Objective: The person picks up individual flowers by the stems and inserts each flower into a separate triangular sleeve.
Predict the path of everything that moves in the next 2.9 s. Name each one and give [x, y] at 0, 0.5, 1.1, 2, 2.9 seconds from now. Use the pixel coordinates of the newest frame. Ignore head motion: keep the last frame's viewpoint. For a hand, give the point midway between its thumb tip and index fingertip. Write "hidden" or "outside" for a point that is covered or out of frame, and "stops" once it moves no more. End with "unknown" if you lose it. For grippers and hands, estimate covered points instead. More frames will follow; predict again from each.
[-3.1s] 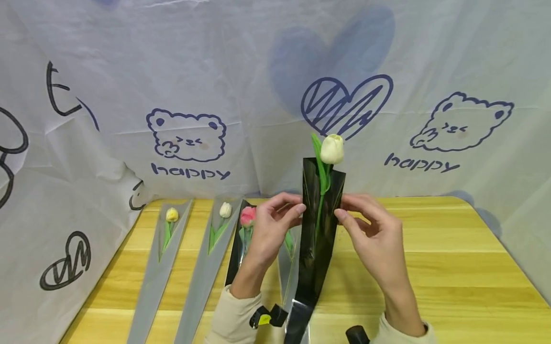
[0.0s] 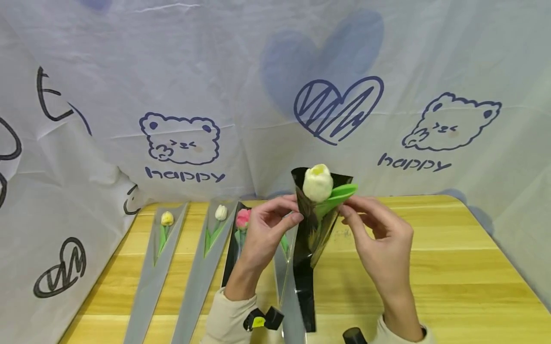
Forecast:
white tulip: [319, 204] [321, 195] [321, 185] [323, 183] hidden
black triangular sleeve: [309, 244] [312, 234] [318, 216] [323, 221] hidden
left hand: [300, 212] [291, 200] [296, 208] [315, 215] unknown

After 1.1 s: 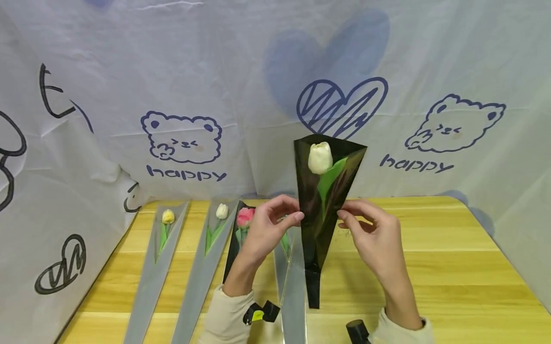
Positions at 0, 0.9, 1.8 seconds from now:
left hand: [298, 209] [317, 215] unknown

